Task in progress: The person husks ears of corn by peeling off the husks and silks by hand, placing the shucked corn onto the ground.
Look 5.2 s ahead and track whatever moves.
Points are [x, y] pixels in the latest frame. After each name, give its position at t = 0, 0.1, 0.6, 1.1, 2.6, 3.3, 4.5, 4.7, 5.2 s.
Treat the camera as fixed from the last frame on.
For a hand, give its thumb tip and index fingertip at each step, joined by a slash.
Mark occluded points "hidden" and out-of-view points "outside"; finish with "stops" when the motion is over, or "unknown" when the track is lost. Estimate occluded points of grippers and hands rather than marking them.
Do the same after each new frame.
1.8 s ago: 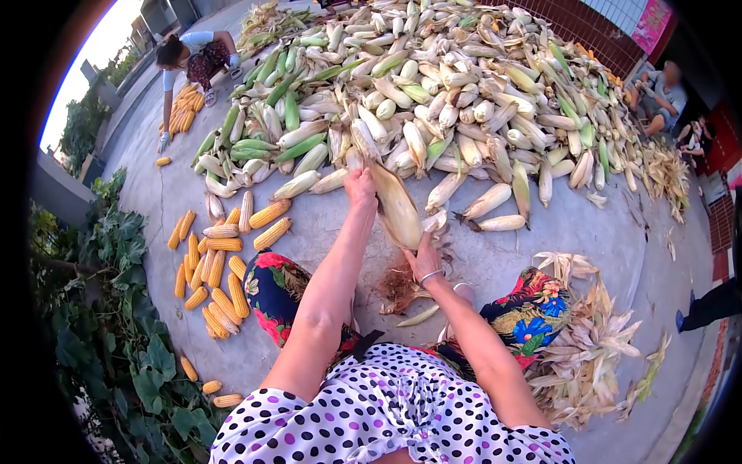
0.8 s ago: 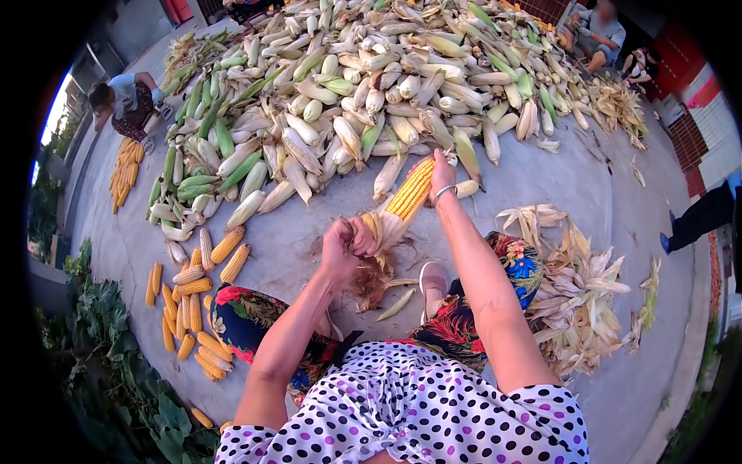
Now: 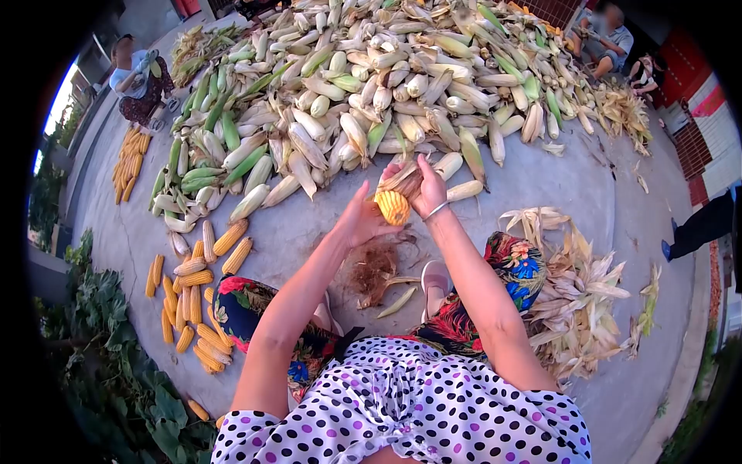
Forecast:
yellow ear of corn: [393, 206] [378, 221] [355, 245] [360, 246] [371, 270] [374, 271] [408, 228] [413, 232] [419, 243]
bunch of dry corn husks: [403, 179] [394, 187] [408, 178] [397, 190] [401, 202] [405, 187] [445, 164] stops
left hand: [367, 180]/[399, 196] [373, 178]/[398, 194] [364, 238]/[366, 229] [377, 248]/[380, 235] [386, 288]/[390, 264] [386, 297]/[395, 270] [412, 253]/[404, 227] [425, 258]/[417, 235] [445, 245]/[431, 226]
right hand: [422, 155]/[400, 162] [408, 167]/[391, 177] [462, 152]/[432, 158] [380, 224]/[378, 232] [391, 211]/[379, 214] [398, 207]/[392, 212] [440, 168]/[435, 179] [446, 169]/[439, 179] [443, 162]/[440, 170]

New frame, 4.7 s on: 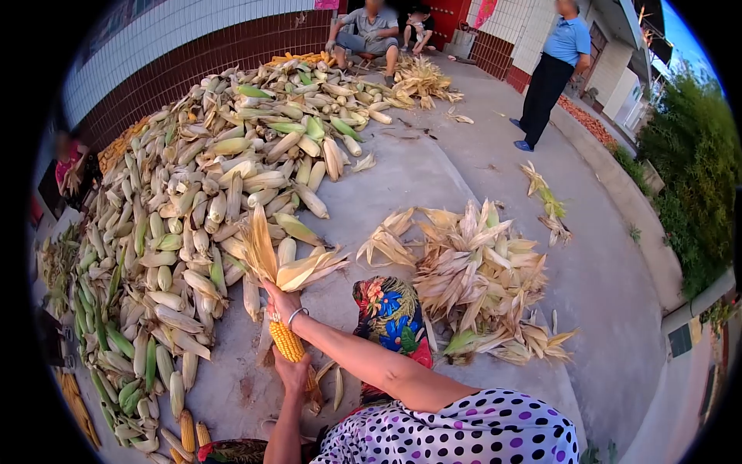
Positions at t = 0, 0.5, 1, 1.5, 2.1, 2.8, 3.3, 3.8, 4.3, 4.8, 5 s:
yellow ear of corn: [286, 340] [298, 343] [309, 340] [196, 443] [190, 457] [190, 457] hidden hidden hidden hidden hidden
pale-kernelled ear of corn: [176, 318] [176, 318] [176, 318] [176, 318] [176, 318] [176, 318] [174, 301] [202, 309] [192, 278] [212, 288] [228, 272]
bunch of dry corn husks: [281, 262] [280, 260] [283, 234] hidden hidden [483, 232] stops
left hand: [307, 354]/[288, 342] [311, 333]/[294, 325] [317, 338]/[314, 334] [189, 429]/[199, 447] [188, 359]/[192, 362] [197, 325]/[201, 329] [165, 312]/[166, 323] [162, 322]/[163, 337] [208, 291]/[209, 300] [199, 289]/[214, 298] [231, 325]/[242, 338]
right hand: [265, 278]/[268, 288] [261, 272]/[265, 279] [264, 247]/[267, 261] [420, 190]/[419, 200] [235, 300]/[235, 300] [239, 300]/[240, 296] [250, 297]/[239, 270] [238, 323]/[234, 290] [212, 303]/[217, 297] [199, 284]/[204, 293] [211, 260]/[229, 264]

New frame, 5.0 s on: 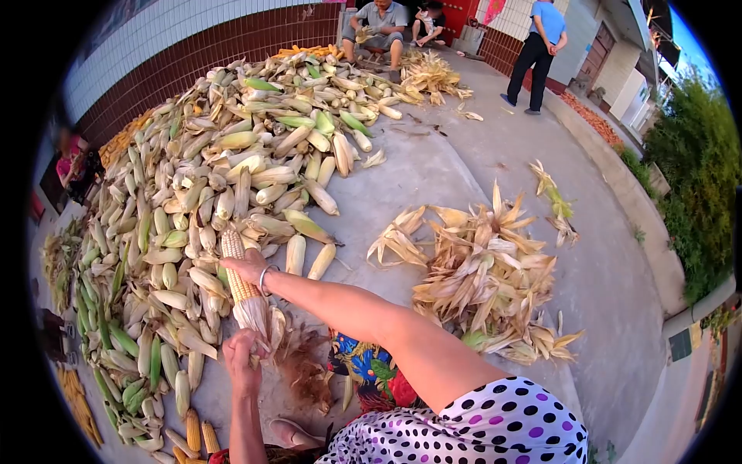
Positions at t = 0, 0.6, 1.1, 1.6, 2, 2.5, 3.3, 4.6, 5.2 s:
pale-kernelled ear of corn: [242, 278] [219, 284] [219, 351] [219, 355] [234, 363] [224, 365] [246, 356] [241, 364] [268, 327]
bunch of corn husks with silk: hidden hidden hidden hidden [208, 308] [203, 331] [217, 306] [193, 279] [225, 224]
left hand: [247, 335]/[259, 348] [230, 326]/[266, 328] [202, 334]/[224, 327] [190, 340]/[206, 329] [207, 330]/[229, 327] [197, 342]/[207, 337] [230, 333]/[225, 325] [248, 376]/[250, 355] [267, 323]/[274, 313]
right hand: [221, 263]/[240, 266] [191, 288]/[200, 258] [235, 394]/[207, 371] [230, 393]/[218, 386] [191, 294]/[209, 315] [227, 262]/[237, 269] [196, 318]/[203, 323] [199, 290]/[196, 306] [227, 232]/[224, 252]

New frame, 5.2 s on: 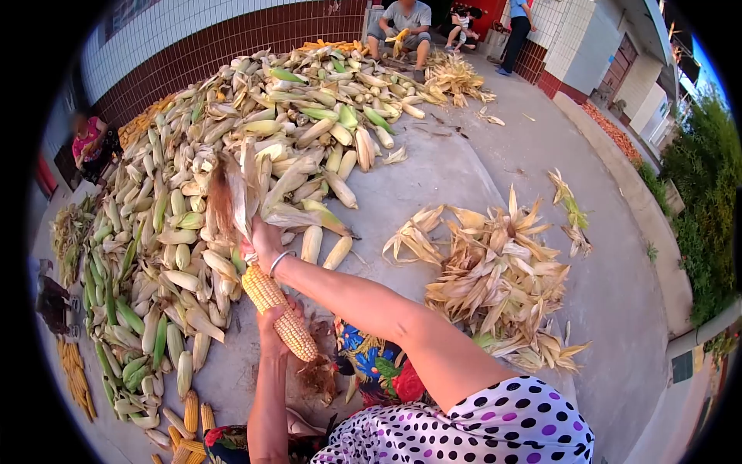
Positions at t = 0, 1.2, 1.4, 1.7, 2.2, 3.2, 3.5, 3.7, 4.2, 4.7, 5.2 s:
pale-kernelled ear of corn: [279, 313] [192, 461] stops
large yellow ear of corn: [271, 275] [271, 275] [271, 275] [271, 275] [276, 272] [268, 282] [230, 293] [223, 294] [222, 290] [206, 278] [207, 286]
left hand: [280, 307]/[288, 298] [215, 370]/[207, 365] [244, 334]/[237, 327] [269, 309]/[259, 300] [287, 293]/[289, 301] [271, 341]/[267, 332] [215, 296]/[225, 281] [206, 290]/[209, 272] [222, 291]/[202, 271] [192, 276]/[197, 260] [180, 262]/[193, 261]
right hand: [247, 214]/[243, 234] [374, 270]/[375, 262] [340, 275]/[341, 268] [335, 280]/[337, 276] [317, 291]/[322, 288] [255, 222]/[258, 234] [213, 270]/[221, 274] [202, 261]/[212, 271] [204, 246]/[211, 265] [214, 224]/[208, 235] [208, 235]/[203, 256]

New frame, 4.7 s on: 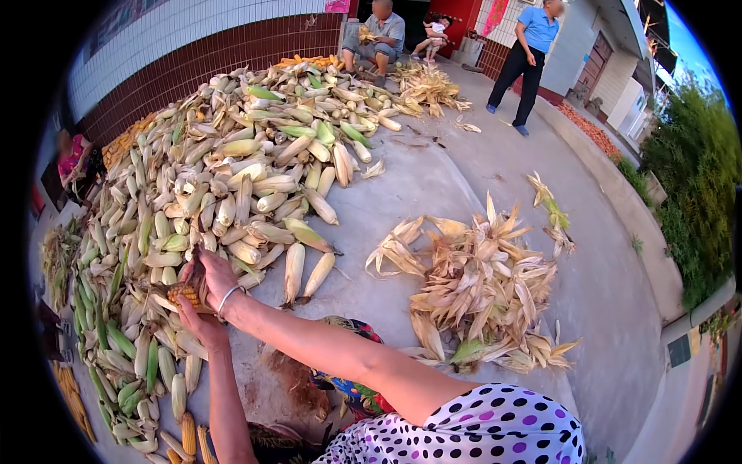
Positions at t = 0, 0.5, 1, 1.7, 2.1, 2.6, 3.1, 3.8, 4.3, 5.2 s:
large yellow ear of corn: [195, 299] [196, 308] [180, 351] [190, 323] [189, 327] [189, 318] [205, 295] [210, 328] [231, 337] [237, 347]
bunch of pale corn husks: hidden hidden hidden hidden hidden hidden [265, 328] [238, 261] [220, 255] [230, 243]
left hand: [181, 298]/[184, 282] [168, 285]/[181, 283] [146, 327]/[156, 320] [156, 310]/[169, 303] [157, 296]/[164, 295] [155, 318]/[158, 314] [166, 305]/[176, 317] [208, 318]/[226, 307] [231, 324]/[231, 317] [257, 355]/[238, 319]
right hand: [200, 247]/[194, 258] [194, 257]/[191, 278] [205, 358]/[222, 363] [221, 359]/[218, 325] [219, 354]/[216, 324] [210, 350]/[197, 314] [195, 266]/[200, 276] [218, 347]/[196, 322] [206, 307]/[213, 304] [205, 272]/[205, 275]

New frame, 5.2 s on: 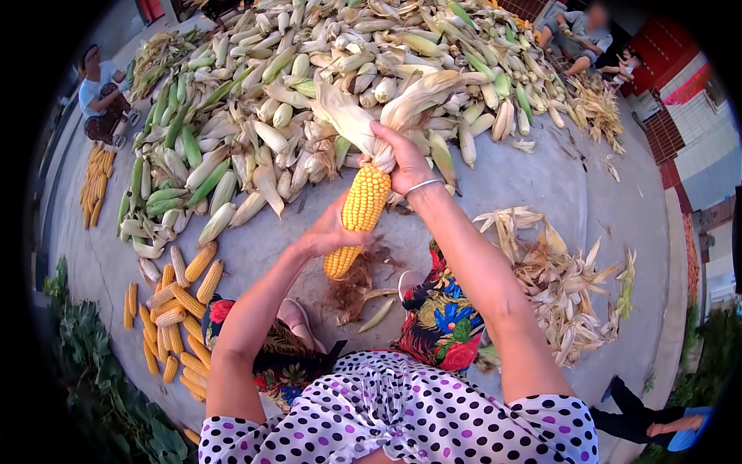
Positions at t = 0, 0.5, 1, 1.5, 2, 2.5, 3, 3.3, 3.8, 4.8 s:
large yellow ear of corn: [357, 220] [395, 243] [231, 263] [215, 277] [200, 289] [187, 301] stops
small pale ear of corn: [434, 197] [434, 197] [434, 197] [434, 197] [433, 205] [354, 193] [309, 173] [304, 175] [337, 177] [316, 225]
bunch of pale corn husks: [380, 118] [387, 93] [556, 261] [563, 269] stops
left hand: [372, 240]/[371, 193] [402, 235]/[418, 228] [224, 273]/[232, 252] [252, 263]/[252, 256] [264, 245]/[263, 240] [331, 171]/[331, 168] [290, 167]/[295, 158] [284, 166]/[287, 156] [300, 173]/[304, 167] [319, 202]/[335, 200]
right hand: [374, 127]/[366, 130] [408, 94]/[391, 98] [554, 266]/[564, 258] [435, 209]/[434, 209] [415, 209]/[416, 205] [340, 193]/[348, 177] [302, 187]/[315, 158] [296, 188]/[310, 163] [349, 116]/[342, 140] [409, 99]/[406, 122]

